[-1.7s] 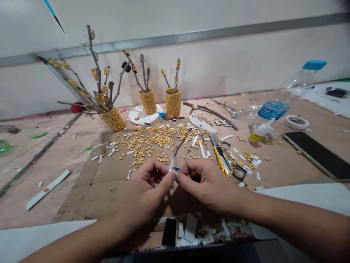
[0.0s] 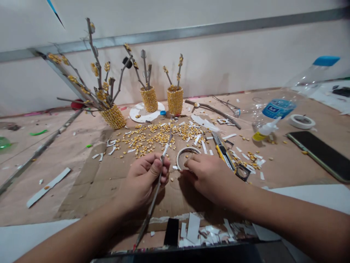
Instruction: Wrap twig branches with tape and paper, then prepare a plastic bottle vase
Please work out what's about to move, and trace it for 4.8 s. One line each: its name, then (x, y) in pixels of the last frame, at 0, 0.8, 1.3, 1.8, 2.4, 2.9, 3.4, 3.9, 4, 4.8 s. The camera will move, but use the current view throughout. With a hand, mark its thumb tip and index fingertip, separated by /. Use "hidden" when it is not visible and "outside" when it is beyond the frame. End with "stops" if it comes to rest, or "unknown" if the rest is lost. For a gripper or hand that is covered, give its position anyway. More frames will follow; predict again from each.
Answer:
thin twig with corn kernels: (159, 183) (177, 181) (179, 182) (178, 180) (180, 182) (180, 182) (181, 183) (181, 182) (181, 181) (172, 177)
short white tape strip: (165, 150) (184, 168) (186, 172) (184, 172) (186, 176) (185, 171) (186, 173) (186, 172) (185, 173) (184, 160)
left hand: (166, 160)/(168, 166) (185, 182)/(183, 167) (184, 187)/(186, 174) (183, 183)/(182, 175) (184, 186)/(190, 184) (183, 184)/(188, 180) (183, 186)/(188, 182) (184, 186)/(189, 181) (184, 185)/(188, 181) (179, 173)/(169, 168)
right hand: (188, 169)/(189, 173) (188, 159)/(187, 168) (187, 164)/(189, 175) (189, 161)/(187, 172) (185, 162)/(191, 176) (189, 160)/(190, 178) (188, 165)/(191, 176) (190, 166)/(193, 177) (192, 166)/(193, 177) (188, 166)/(190, 172)

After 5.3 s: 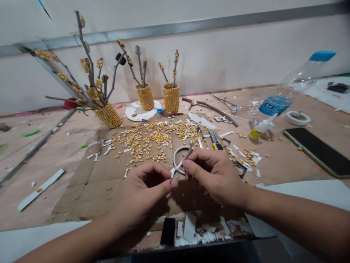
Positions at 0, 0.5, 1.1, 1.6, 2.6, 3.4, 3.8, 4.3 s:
thin twig with corn kernels: (171, 178) (174, 180) (171, 177) (179, 183) (189, 202) (169, 174) stops
short white tape strip: (177, 168) (180, 172) (176, 169) (182, 166) (181, 150) hidden hidden hidden
left hand: (180, 181)/(169, 181) (180, 181)/(175, 189) (178, 177)/(173, 176) (182, 188)/(179, 193) (191, 207)/(194, 215) (173, 179)/(177, 171) (174, 176)/(177, 170) (173, 175)/(176, 173)
right hand: (182, 163)/(186, 176) (181, 163)/(184, 173) (182, 160)/(184, 169) (181, 158)/(181, 167) (187, 141)/(187, 150) (175, 168)/(176, 173) (177, 168)/(180, 172) (179, 163)/(182, 170)

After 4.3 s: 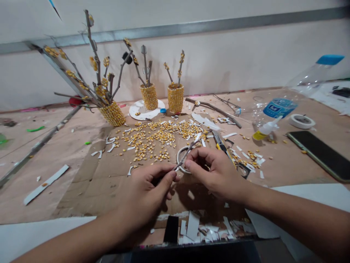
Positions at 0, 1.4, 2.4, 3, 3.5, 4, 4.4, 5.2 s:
thin twig with corn kernels: (174, 171) (161, 179) (154, 173) (159, 180) (167, 188) (161, 187) (170, 188) (181, 188)
thin white tape roll: (188, 159) (188, 159) (193, 171) (191, 173) (193, 180) (191, 187) stops
left hand: (178, 173)/(180, 172) (170, 161)/(172, 165) (162, 159)/(162, 162) (168, 169)/(169, 174) (176, 179)/(175, 183) (174, 172)/(173, 177) (177, 173)/(176, 174) (192, 186)/(184, 183)
right hand: (184, 162)/(186, 169) (197, 146)/(195, 146) (192, 156)/(185, 159) (179, 160)/(177, 161) (182, 161)/(180, 165) (176, 162)/(176, 164) (181, 155)/(183, 159) (180, 164)/(183, 162)

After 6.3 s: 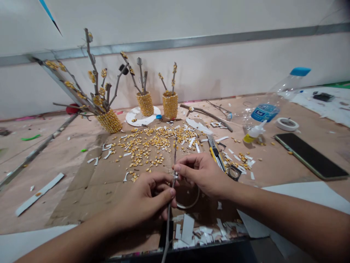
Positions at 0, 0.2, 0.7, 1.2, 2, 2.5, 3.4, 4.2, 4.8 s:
thin twig with corn kernels: (172, 190) (167, 193) (167, 191) (166, 190) (152, 187) (159, 192) (173, 191) stops
left hand: (183, 192)/(181, 192) (177, 181)/(174, 181) (176, 179)/(173, 181) (175, 178)/(172, 179) (158, 164)/(157, 164) (170, 175)/(167, 174) (183, 186)/(176, 188) (183, 194)/(177, 197) (182, 187)/(172, 187)
right hand: (170, 169)/(175, 178) (184, 146)/(188, 158) (183, 147)/(184, 151) (189, 149)/(185, 151) (171, 160)/(166, 158) (180, 160)/(185, 163) (167, 170)/(176, 174) (174, 173)/(180, 188) (178, 168)/(178, 179)

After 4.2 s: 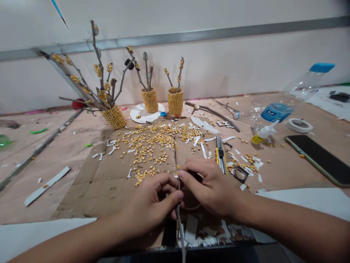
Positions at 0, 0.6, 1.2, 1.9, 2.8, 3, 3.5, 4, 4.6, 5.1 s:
thin twig with corn kernels: (178, 191) (176, 190) (175, 187) (186, 176) (185, 177) (187, 178) (187, 179) (192, 168) stops
left hand: (188, 193)/(182, 196) (188, 186)/(177, 186) (181, 178)/(178, 181) (159, 153)/(162, 155) (165, 158)/(167, 158) (165, 159)/(168, 159) (166, 159)/(166, 160) (162, 157)/(164, 159) (155, 161)/(158, 163) (159, 160)/(158, 165)
right hand: (179, 172)/(185, 188) (183, 166)/(183, 177) (172, 181)/(175, 181) (180, 171)/(182, 172) (180, 171)/(182, 180) (180, 173)/(183, 181) (181, 175)/(184, 185) (184, 164)/(188, 173) (185, 162)/(189, 170) (184, 163)/(187, 170)

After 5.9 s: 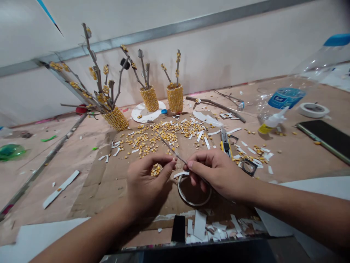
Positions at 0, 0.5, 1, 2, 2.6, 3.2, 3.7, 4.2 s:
thin twig with corn kernels: (192, 169) (191, 171) (190, 172) (185, 176) stops
right hand: (182, 166)/(186, 176) (183, 168)/(188, 180) (184, 169)/(187, 181) (176, 175)/(185, 185) (173, 185)/(187, 189) (176, 175)/(184, 187) (175, 174)/(184, 185) (175, 173)/(184, 183)

